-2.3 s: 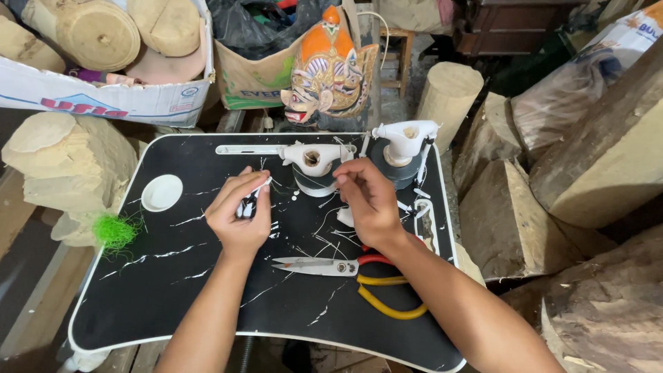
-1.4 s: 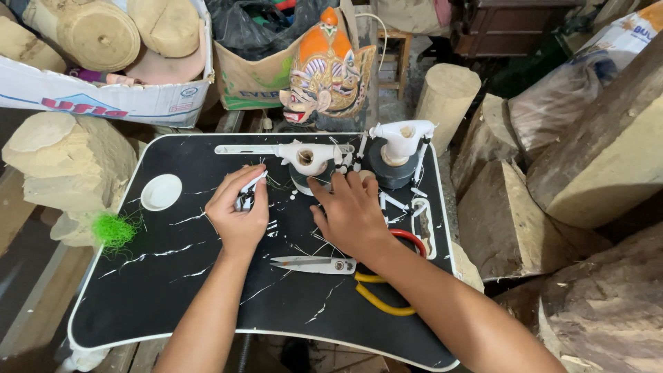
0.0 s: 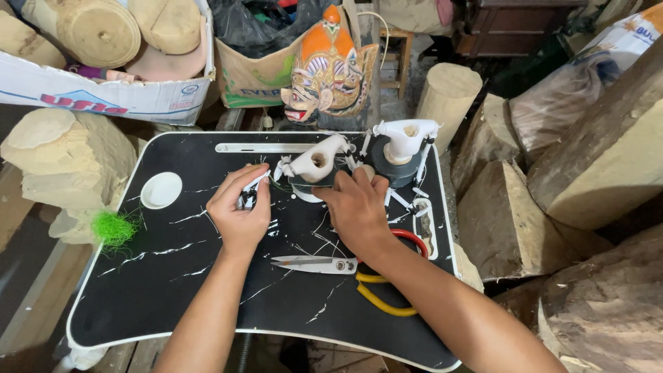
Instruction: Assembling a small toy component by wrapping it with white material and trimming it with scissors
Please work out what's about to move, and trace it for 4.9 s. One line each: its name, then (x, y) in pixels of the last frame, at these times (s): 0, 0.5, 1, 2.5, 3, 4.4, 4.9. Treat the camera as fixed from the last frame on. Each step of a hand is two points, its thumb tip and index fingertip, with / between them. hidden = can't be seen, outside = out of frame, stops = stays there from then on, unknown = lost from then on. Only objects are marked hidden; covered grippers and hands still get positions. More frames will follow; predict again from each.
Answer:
white puppet torso on black round stand: (317, 166) (315, 162) (316, 162) (316, 162) (313, 159) (319, 149) (319, 149)
small white jointed puppet arm: (251, 191) (248, 190) (228, 194) (234, 186) (236, 186) (259, 210) (233, 202)
thin green thread: (293, 183) (291, 183) (265, 181) (266, 182) (266, 182) (301, 216) (286, 211)
left hand: (266, 175)/(269, 171) (265, 175)/(266, 169) (243, 174)/(242, 172) (244, 174)/(248, 168) (246, 174)/(251, 166) (284, 197)/(288, 200) (262, 190)/(260, 189)
right hand: (326, 192)/(315, 196) (316, 195)/(318, 194) (326, 191)/(321, 192) (309, 202)/(312, 202) (316, 202)/(321, 203) (323, 189)/(319, 192) (314, 204)/(314, 207)

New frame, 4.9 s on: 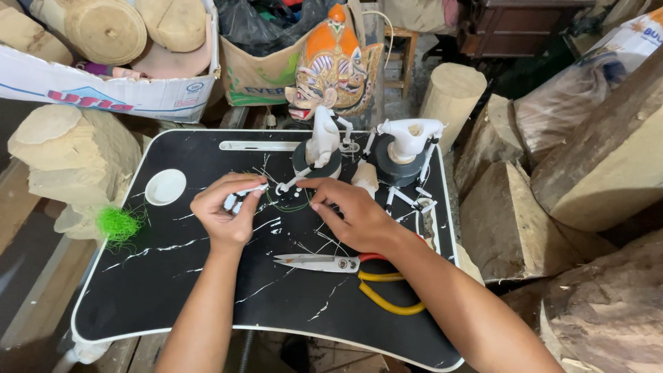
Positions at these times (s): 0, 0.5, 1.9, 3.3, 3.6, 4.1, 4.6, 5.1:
small white jointed puppet arm: (236, 200) (228, 185) (198, 180) (192, 176) (193, 177) (189, 174) (210, 188) (186, 172)
thin green thread: (288, 209) (266, 183) (249, 178) (249, 178) (250, 181) (247, 174) (258, 186) (243, 180)
left hand: (265, 188)/(263, 187) (241, 168)/(242, 164) (203, 165)/(195, 159) (198, 167)/(188, 160) (199, 168)/(188, 160) (194, 167)/(184, 160) (221, 171)/(214, 165) (189, 168)/(178, 160)
right hand: (317, 203)/(316, 206) (314, 202)/(311, 201) (310, 201)/(302, 192) (311, 199)/(304, 193) (313, 195)/(305, 189) (319, 189)/(310, 188) (318, 191)/(305, 184) (319, 191)/(308, 189)

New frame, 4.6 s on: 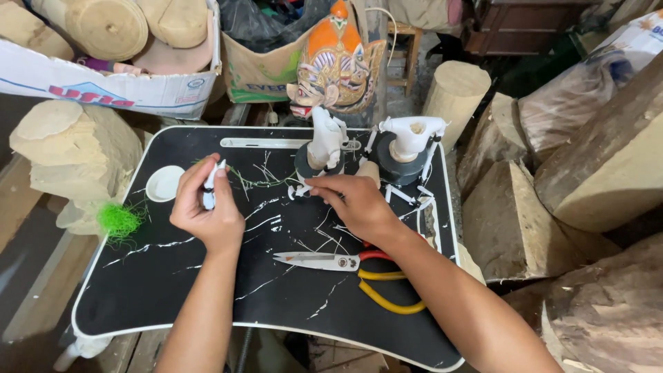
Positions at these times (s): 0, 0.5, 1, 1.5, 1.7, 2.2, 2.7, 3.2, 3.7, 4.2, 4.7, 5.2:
small white jointed puppet arm: (210, 185) (187, 169) (186, 169) (195, 182) (209, 187) (218, 193) (226, 194) (230, 195) (216, 191) (193, 183) (182, 172) (210, 187)
thin green thread: (259, 183) (244, 177) (241, 182) (244, 183) (251, 184) (261, 191) (268, 195) (270, 195) (261, 189) (242, 173) (237, 164) (255, 184)
left hand: (222, 168)/(214, 162) (190, 165)/(179, 157) (190, 168)/(177, 159) (203, 166)/(195, 157) (223, 167)/(216, 163) (234, 172)/(231, 170) (244, 174)/(241, 172) (250, 176)/(249, 174) (230, 171)/(227, 168) (198, 169)/(190, 162) (184, 167)/(173, 158) (220, 170)/(215, 165)
right hand: (319, 189)/(306, 182) (320, 189)/(309, 187) (320, 186)/(307, 179) (311, 196)/(309, 187) (311, 197)/(309, 178) (305, 193)/(303, 174) (293, 211)/(304, 164) (294, 214)/(300, 167) (316, 197)/(311, 166) (340, 189)/(331, 188) (350, 187)/(342, 185) (326, 186)/(329, 185)

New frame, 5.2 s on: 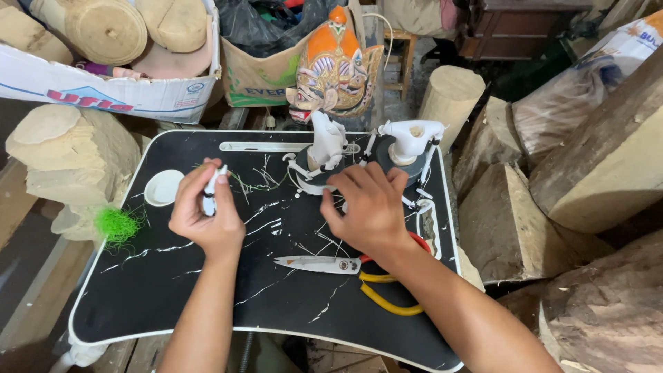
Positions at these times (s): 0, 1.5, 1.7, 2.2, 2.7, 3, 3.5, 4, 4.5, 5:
small white jointed puppet arm: (211, 191) (283, 211) (296, 201) (295, 206) (299, 205) (299, 204) (304, 203) (309, 206) (309, 210) (308, 213)
thin green thread: (256, 186) hidden hidden (285, 179) (279, 172) (277, 172) (265, 172) (266, 170) (292, 183) hidden
left hand: (221, 173)/(216, 168) (300, 206)/(310, 193) (291, 189)/(298, 182) (274, 172)/(272, 173) (250, 164)/(250, 167) (246, 166)/(246, 169) (222, 165)/(222, 165) (223, 167)/(222, 169) (277, 200)/(291, 177) (304, 194)/(301, 178)
right hand: (327, 188)/(330, 186) (304, 198)/(307, 187) (302, 200)/(305, 191) (309, 197)/(311, 191) (316, 195)/(318, 187) (317, 192)/(319, 183) (316, 188)/(319, 180) (322, 182)/(318, 179) (320, 184)/(320, 179) (316, 193)/(314, 186)

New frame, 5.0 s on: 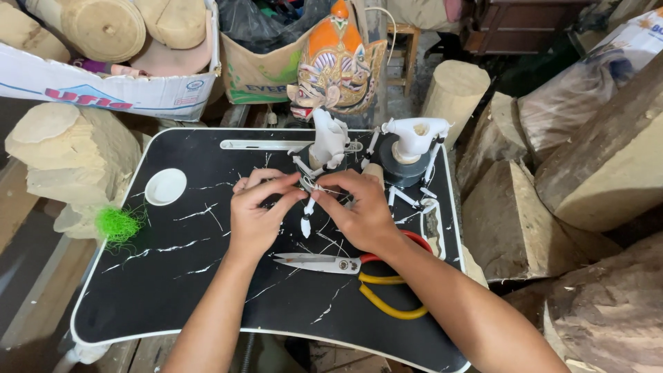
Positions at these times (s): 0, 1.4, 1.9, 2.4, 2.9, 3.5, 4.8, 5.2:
small white jointed puppet arm: (308, 213) (312, 217) (310, 212) (307, 212) (304, 213) (295, 225) (309, 219) (309, 220)
left hand: (304, 193)/(300, 178) (234, 185)/(234, 182) (291, 198)/(300, 189) (305, 193)/(303, 191) (300, 190)/(299, 194) (306, 199)/(301, 197) (312, 199)/(308, 199) (314, 201)/(313, 204)
right hand: (315, 192)/(313, 186) (315, 199)/(310, 193) (315, 193)/(313, 184) (311, 199)/(309, 189) (310, 200)/(309, 188) (309, 205)/(309, 182) (316, 194)/(315, 185) (320, 193)/(320, 184)

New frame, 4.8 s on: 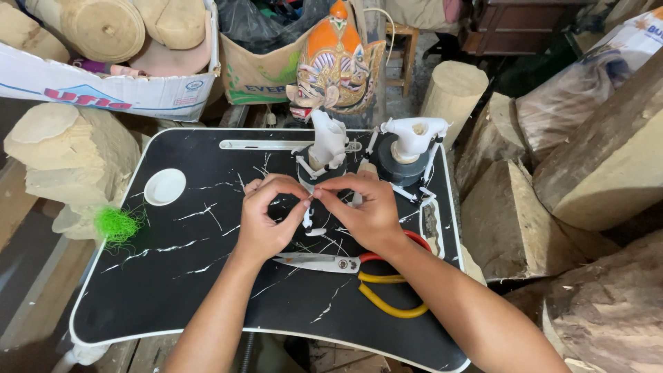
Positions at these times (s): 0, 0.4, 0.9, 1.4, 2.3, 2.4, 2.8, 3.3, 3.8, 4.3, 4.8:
small white jointed puppet arm: (309, 218) (309, 219) (306, 197) (306, 210) (312, 206) (307, 210) (310, 212) (304, 212) (312, 210) stops
left hand: (312, 199)/(308, 198) (314, 200)/(314, 204) (297, 193)/(307, 191) (304, 197)/(303, 195) (306, 194)/(307, 194) stops
right hand: (316, 193)/(315, 185) (320, 192)/(320, 183) (307, 203)/(303, 206) (311, 196)/(308, 192) (315, 194)/(315, 185) (316, 192)/(314, 189) (315, 193)/(311, 191) (314, 194)/(309, 192) (317, 192)/(313, 190) (316, 190)/(312, 186) (314, 192)/(313, 184)

